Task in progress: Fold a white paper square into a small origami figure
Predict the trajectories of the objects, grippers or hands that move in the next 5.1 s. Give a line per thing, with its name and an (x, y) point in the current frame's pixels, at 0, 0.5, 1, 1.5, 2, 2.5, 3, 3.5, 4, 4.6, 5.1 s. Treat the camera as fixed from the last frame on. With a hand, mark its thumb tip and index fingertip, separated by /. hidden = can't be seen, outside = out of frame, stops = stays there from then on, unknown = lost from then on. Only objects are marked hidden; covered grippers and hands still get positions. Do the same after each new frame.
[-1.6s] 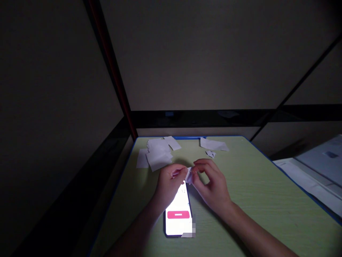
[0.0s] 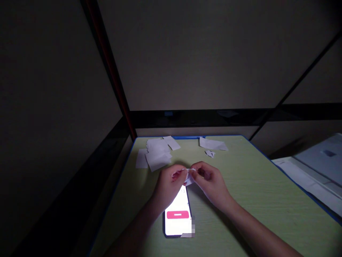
small folded white paper: (189, 177) (189, 176) (188, 177) (189, 181) (187, 177) (189, 169) (185, 171) (187, 173) (189, 176) stops
left hand: (188, 172)/(190, 177) (186, 172)/(187, 176) (186, 171)/(187, 178) (184, 173)/(186, 179) (183, 170)/(184, 176) (188, 172)/(188, 173) (181, 171)/(183, 166) (182, 172)/(185, 172) (184, 175)/(188, 174) (186, 176)/(190, 176) (186, 176)/(188, 178)
right hand: (190, 172)/(191, 174) (191, 170)/(191, 174) (191, 172)/(190, 175) (188, 175)/(189, 180) (191, 171)/(191, 179) (194, 166)/(193, 171) (189, 170)/(192, 177) (188, 172)/(192, 177) (190, 174)/(191, 181) (192, 175)/(191, 178) (193, 177)/(193, 181)

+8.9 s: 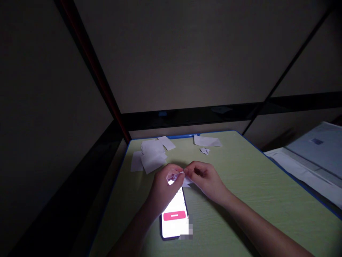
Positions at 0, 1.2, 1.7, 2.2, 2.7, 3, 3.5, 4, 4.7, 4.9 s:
left hand: (183, 175)/(182, 173) (186, 178)/(186, 185) (186, 178)/(187, 185) (186, 178)/(185, 184) (184, 180)/(185, 176) (181, 177)/(184, 176) (181, 177)/(183, 175) (179, 176)/(182, 176) (180, 172)/(179, 173) (180, 171)/(180, 174)
right hand: (186, 172)/(189, 177) (185, 171)/(189, 177) (186, 172)/(187, 176) (186, 172)/(190, 178) (187, 167)/(191, 172) (186, 166)/(187, 172) (184, 169)/(185, 172) (184, 169)/(184, 171) (184, 169)/(184, 172) (182, 173)/(182, 175)

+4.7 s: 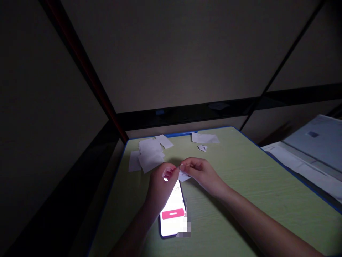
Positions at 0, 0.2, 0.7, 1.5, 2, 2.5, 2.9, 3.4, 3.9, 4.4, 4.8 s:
left hand: (178, 170)/(177, 171) (177, 169)/(177, 172) (164, 175)/(173, 175) (180, 174)/(180, 177) (175, 168)/(176, 170) (175, 169)/(176, 169) (176, 173)/(178, 172) (176, 173)/(178, 174) (178, 176)/(180, 178) (179, 179)/(180, 182) (179, 179)/(179, 182)
right hand: (181, 167)/(181, 170) (179, 171)/(179, 173) (182, 168)/(182, 171) (182, 167)/(182, 172) (180, 168)/(179, 174) (182, 166)/(181, 175) (183, 166)/(183, 177) (181, 171)/(180, 175) (185, 175)/(182, 177) (186, 178)/(183, 180) (186, 179)/(183, 182)

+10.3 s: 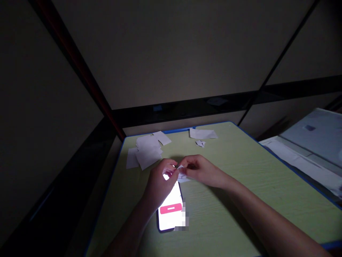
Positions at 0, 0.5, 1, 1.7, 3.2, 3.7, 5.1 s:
small folded white paper: (183, 174) (182, 171) (180, 168) (180, 167) (180, 169) (176, 164) (174, 163)
right hand: (181, 171)/(181, 174) (182, 168)/(182, 168) (177, 168)/(181, 169) (176, 167)/(179, 168) stops

